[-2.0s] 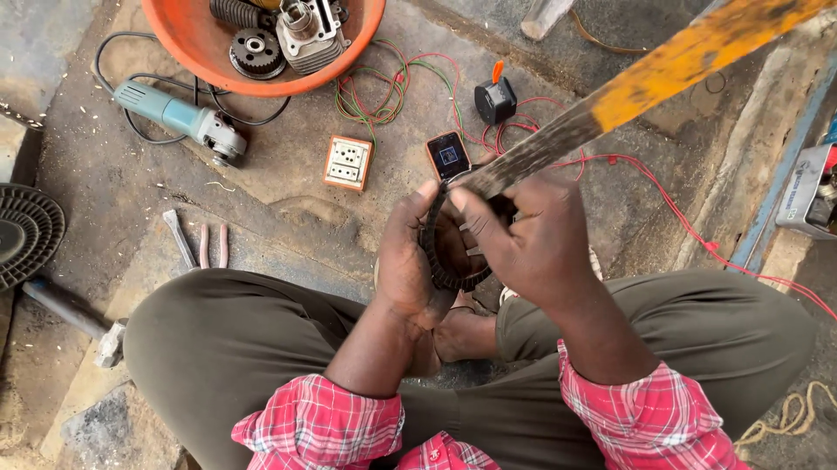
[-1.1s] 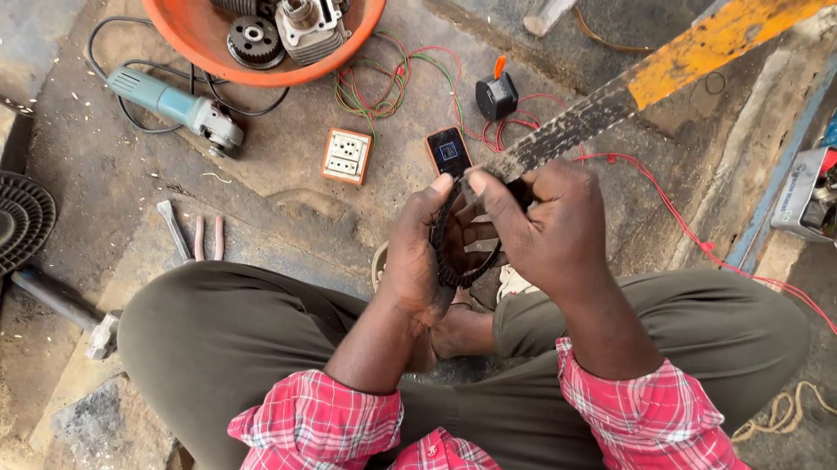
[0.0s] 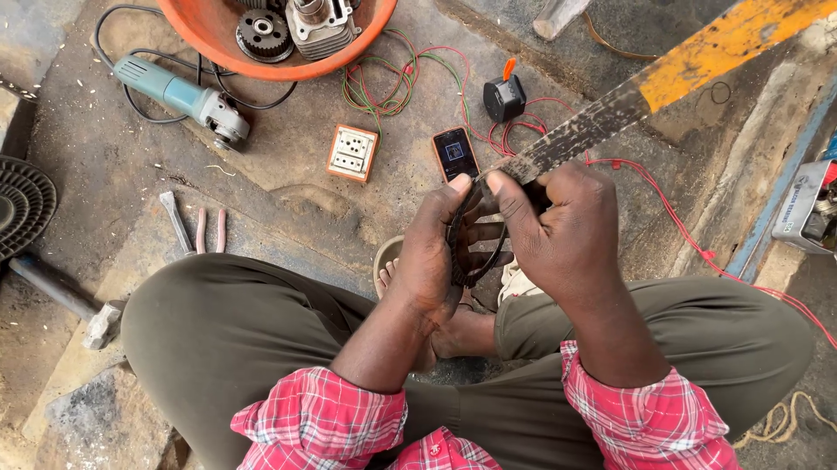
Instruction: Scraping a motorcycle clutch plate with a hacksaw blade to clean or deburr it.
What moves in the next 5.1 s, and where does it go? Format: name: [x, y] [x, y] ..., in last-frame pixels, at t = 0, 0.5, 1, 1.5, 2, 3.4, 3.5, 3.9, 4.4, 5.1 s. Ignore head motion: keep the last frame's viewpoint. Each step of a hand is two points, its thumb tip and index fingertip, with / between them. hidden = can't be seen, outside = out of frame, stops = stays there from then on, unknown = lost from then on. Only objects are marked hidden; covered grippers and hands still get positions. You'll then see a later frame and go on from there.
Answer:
orange and grey hacksaw blade: [645, 94] [621, 125] [637, 112] [635, 111] [621, 109] [662, 92] [664, 104] [662, 96] [680, 100] [729, 134]
black clutch plate ring: [477, 231] [472, 225] [473, 226] [473, 226] [474, 228] [473, 215] [474, 216] [472, 216] [481, 219] [493, 215]
left hand: [454, 181]/[496, 188] [458, 181]/[493, 161] [456, 179]/[490, 178] [451, 178]/[493, 174] [447, 177]/[497, 185] [436, 175]/[489, 148] [440, 180]/[490, 160] [438, 180]/[486, 150] [455, 184]/[494, 158] [533, 245]/[497, 156]
right hand: [491, 180]/[540, 215] [482, 190]/[506, 195] [488, 184]/[512, 195] [481, 189]/[494, 186] [481, 177]/[492, 180] [502, 163]/[526, 199] [503, 167]/[515, 193] [506, 156]/[511, 183] [505, 164]/[509, 182] [571, 157]/[571, 151]

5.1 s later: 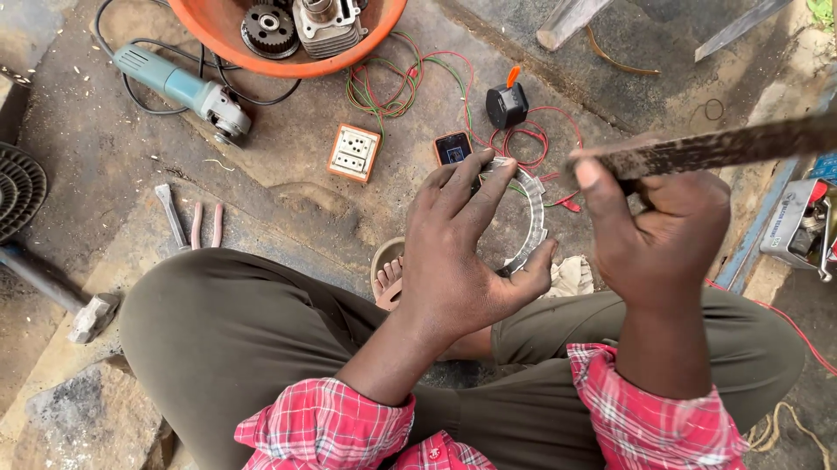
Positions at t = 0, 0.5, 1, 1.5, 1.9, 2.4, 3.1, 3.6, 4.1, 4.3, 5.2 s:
orange and grey hacksaw blade: [745, 145] [718, 122] [721, 123] [693, 128] [683, 117] [733, 93] [596, 181] [571, 211] [563, 199] [559, 221] [538, 204]
black clutch plate ring: [504, 217] [486, 218] [488, 217] [483, 229] [484, 233] [487, 216] [421, 266] [413, 300] [401, 286] [400, 291] [397, 295]
left hand: [542, 248]/[511, 158] [468, 192]/[504, 157] [456, 190]/[503, 161] [459, 183]/[507, 181] [457, 180]/[508, 187] [460, 170]/[501, 163] [395, 228]/[432, 220] [391, 251]/[435, 238] [375, 263]/[414, 234] [361, 263]/[412, 242] [360, 284]/[393, 227]
right hand: [586, 162]/[585, 156] [524, 164]/[521, 169] [530, 158]/[524, 177] [500, 184]/[503, 181] [502, 180]/[521, 216] [527, 150]/[544, 185] [449, 219]/[449, 221] [435, 255]/[435, 248] [440, 232]/[434, 245] [431, 253]/[427, 257] [432, 247]/[433, 233]

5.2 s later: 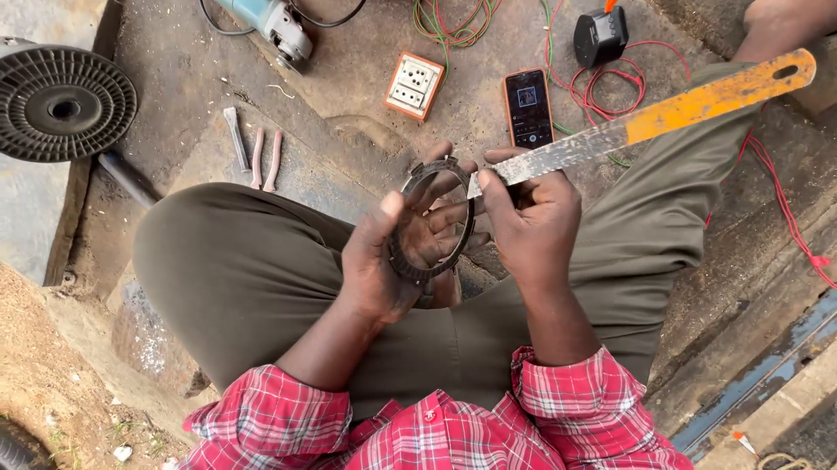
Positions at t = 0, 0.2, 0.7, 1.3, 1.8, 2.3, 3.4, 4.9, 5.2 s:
orange and grey hacksaw blade: [626, 131] [608, 144] [610, 152] [625, 189] [621, 179] [624, 164] [601, 189] [613, 179] [614, 180]
left hand: [388, 198]/[443, 147] [418, 218]/[450, 158] [442, 233]/[450, 160] [415, 204]/[456, 162] [416, 198]/[457, 163] [425, 210]/[459, 173] [438, 226]/[449, 164] [433, 233]/[450, 168] [423, 227]/[448, 174]
right hand: [486, 174]/[490, 158] [465, 180]/[470, 169] [467, 187]/[469, 176] [466, 191]/[471, 180] [465, 191]/[467, 182] [482, 180]/[481, 173] [475, 180]/[475, 165] [481, 181]/[476, 172] [478, 185]/[474, 175]

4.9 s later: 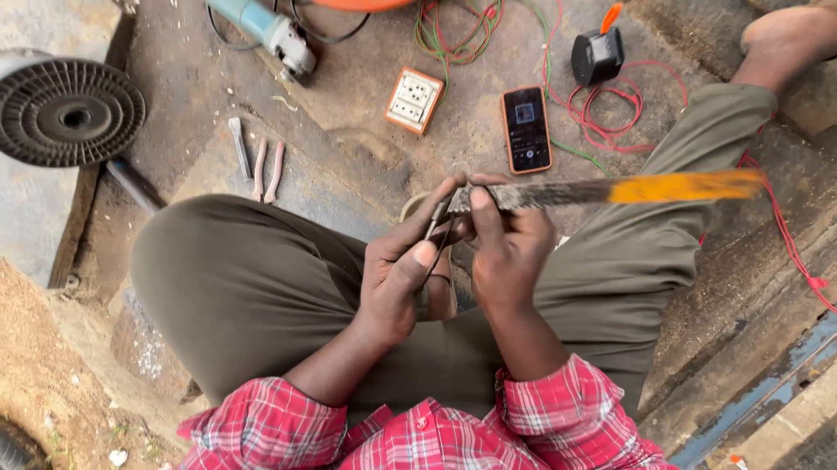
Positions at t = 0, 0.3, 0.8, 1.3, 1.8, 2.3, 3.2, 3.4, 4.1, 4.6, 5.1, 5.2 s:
orange and grey hacksaw blade: [611, 191] [611, 192] [596, 211] [590, 181] [599, 169] [583, 222] [595, 214] [589, 175] [598, 191] [609, 209] [587, 169] [593, 204]
left hand: [425, 246]/[446, 180] [417, 239]/[446, 185] [412, 222]/[442, 181] [410, 217]/[440, 178] [420, 214]/[445, 179] [411, 207]/[447, 181] [414, 216]/[447, 184] [410, 222]/[440, 184] [402, 221]/[440, 178] [420, 223]/[448, 184] [410, 219]/[439, 185] [408, 218]/[437, 181]
right hand: [479, 192]/[475, 183] [475, 196]/[471, 186] [448, 211]/[447, 200] [462, 194]/[459, 184] [473, 183]/[468, 179] [440, 213]/[441, 201] [449, 210]/[448, 199] [471, 191]/[462, 189] [478, 193]/[470, 185] [459, 211]/[456, 202] [465, 190]/[461, 187] [449, 207]/[445, 200]

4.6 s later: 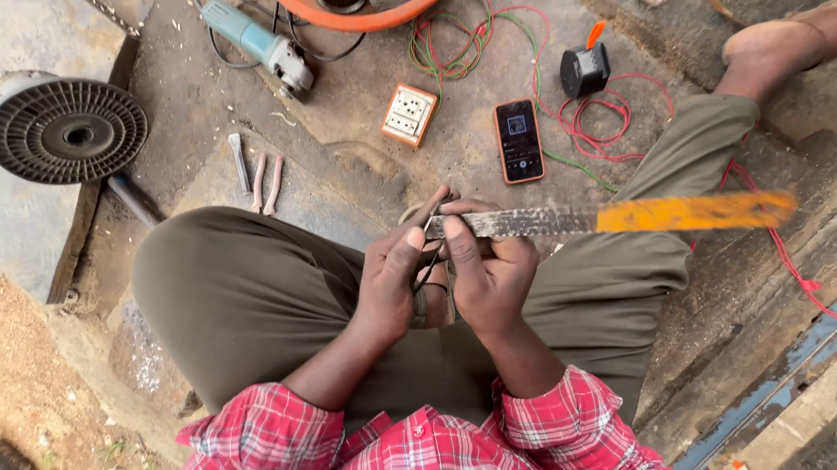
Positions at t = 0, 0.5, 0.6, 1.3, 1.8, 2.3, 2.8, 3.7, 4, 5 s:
orange and grey hacksaw blade: [598, 218] [577, 179] [582, 213] [570, 215] [546, 215] [577, 190] [581, 174] [631, 162] [565, 199] [540, 176]
left hand: [414, 232]/[442, 193] [405, 228]/[433, 194] [403, 227]/[432, 191] [400, 215]/[443, 194] [399, 213]/[440, 194] [401, 216]/[439, 194] [397, 224]/[428, 173] [386, 213]/[442, 176] [408, 258]/[441, 182] [401, 252]/[432, 181]
right hand: [453, 220]/[449, 211] [459, 199]/[454, 196] [443, 216]/[439, 209] [435, 222]/[434, 209] [420, 232]/[424, 224] [452, 216]/[471, 242] [472, 193]/[466, 217] [499, 185]/[493, 188] [435, 222]/[434, 213] [424, 216]/[426, 215]

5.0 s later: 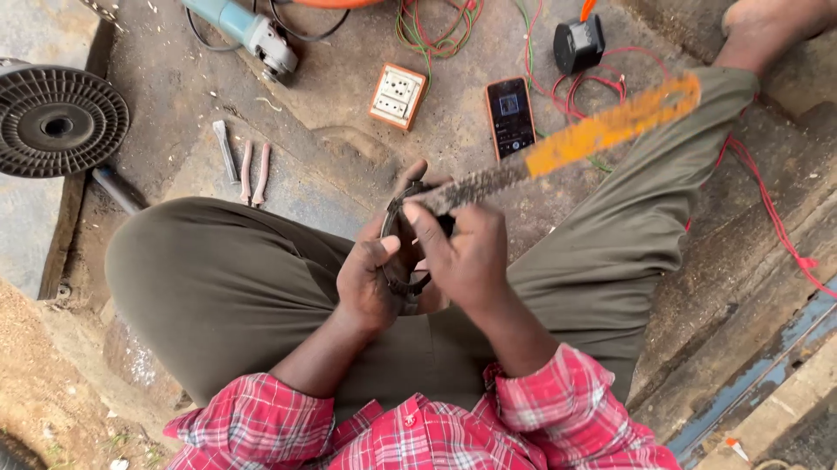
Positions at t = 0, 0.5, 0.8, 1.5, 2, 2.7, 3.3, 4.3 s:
orange and grey hacksaw blade: [528, 163] [540, 194] [558, 167] [554, 161] [558, 144] [558, 165] [576, 151] [554, 158]
left hand: [388, 245]/[420, 172] [395, 247]/[422, 171] [401, 252]/[425, 173] [399, 257]/[427, 180] [404, 261]/[423, 173] [403, 259]/[419, 167] [399, 262]/[423, 170] [402, 254]/[416, 167]
right hand: [411, 207]/[413, 207] [413, 212]/[411, 208] [425, 203]/[427, 204] [428, 205]/[430, 206] [439, 191]/[442, 203] [424, 206]/[422, 204] [447, 192]/[437, 190] [422, 206]/[426, 212]

